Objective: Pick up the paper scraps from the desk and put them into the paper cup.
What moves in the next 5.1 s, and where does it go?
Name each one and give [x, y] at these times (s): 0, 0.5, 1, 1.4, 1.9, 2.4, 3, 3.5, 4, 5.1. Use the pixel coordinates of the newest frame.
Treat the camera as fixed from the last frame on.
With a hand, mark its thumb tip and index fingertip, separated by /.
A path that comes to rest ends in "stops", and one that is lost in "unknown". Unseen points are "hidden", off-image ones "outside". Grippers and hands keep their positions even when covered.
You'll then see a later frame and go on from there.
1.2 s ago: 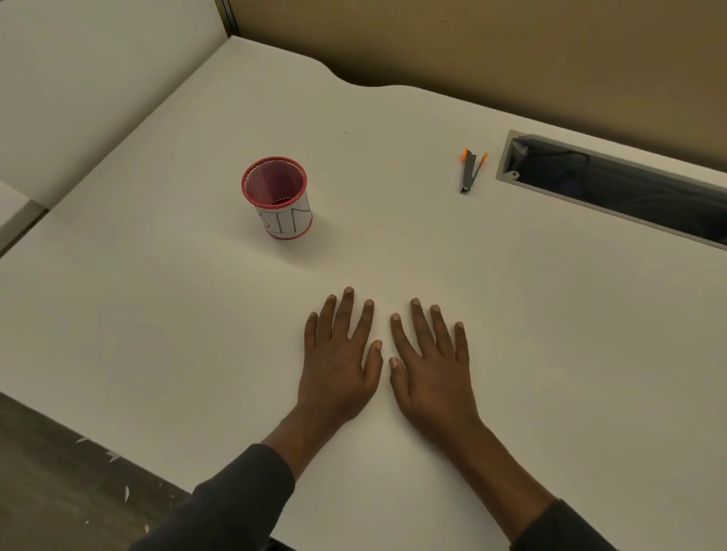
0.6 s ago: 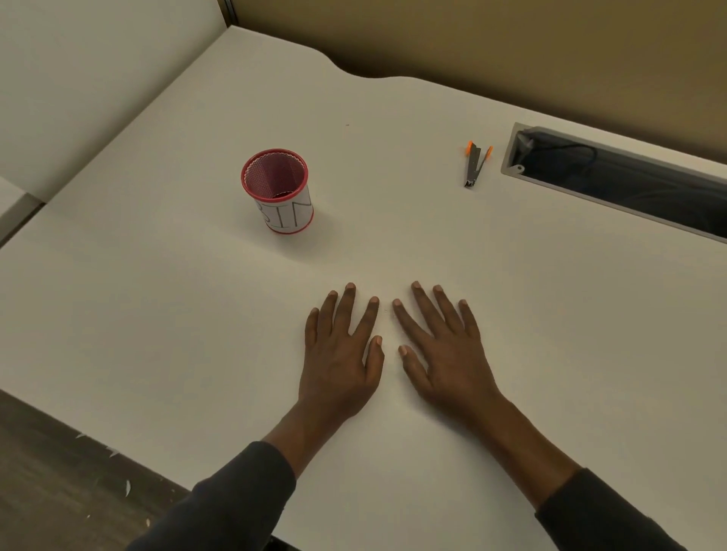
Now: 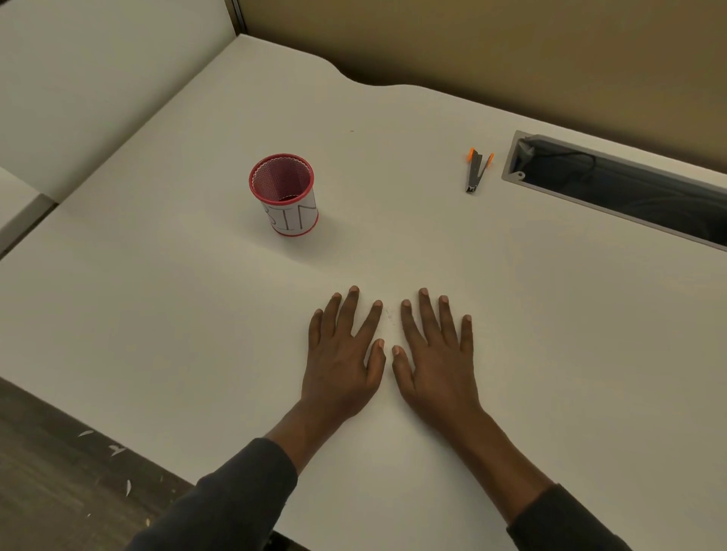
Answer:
tiny paper scrap: [390, 316] [390, 316] [390, 316] [392, 312] [396, 308] [343, 225] hidden hidden hidden hidden
left hand: [377, 342]/[373, 302] [379, 334]/[376, 300] [386, 321]/[387, 306] [386, 311]/[395, 302] [388, 305]/[390, 308] [339, 231]/[343, 229] [284, 164]/[287, 161] [290, 163]/[288, 164] [306, 154]/[298, 144] [368, 353]/[363, 316]
right hand: [400, 347]/[411, 301] [405, 350]/[414, 304] [421, 353]/[434, 310] [419, 353]/[434, 311] [420, 354]/[434, 311] [405, 340]/[422, 301] [406, 340]/[423, 300] [406, 339]/[422, 300] [405, 340]/[423, 300] [388, 317]/[396, 306]

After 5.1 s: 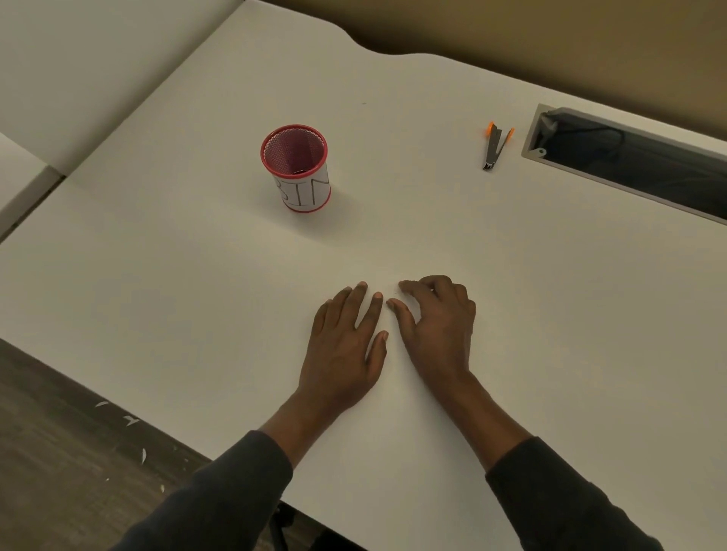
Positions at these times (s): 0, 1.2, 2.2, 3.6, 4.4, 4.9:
tiny paper scrap: [393, 293] [380, 184] hidden hidden hidden hidden
tiny paper scrap: hidden hidden hidden [388, 311] [393, 307] [328, 133]
left hand: [378, 333]/[373, 296] [379, 333]/[372, 293] [380, 334]/[374, 298] [378, 325]/[375, 305] [378, 302]/[382, 305] [304, 130]/[310, 133]
right hand: [399, 298]/[407, 287] [380, 175]/[373, 182] [294, 145]/[295, 131] [430, 349]/[438, 312] stops

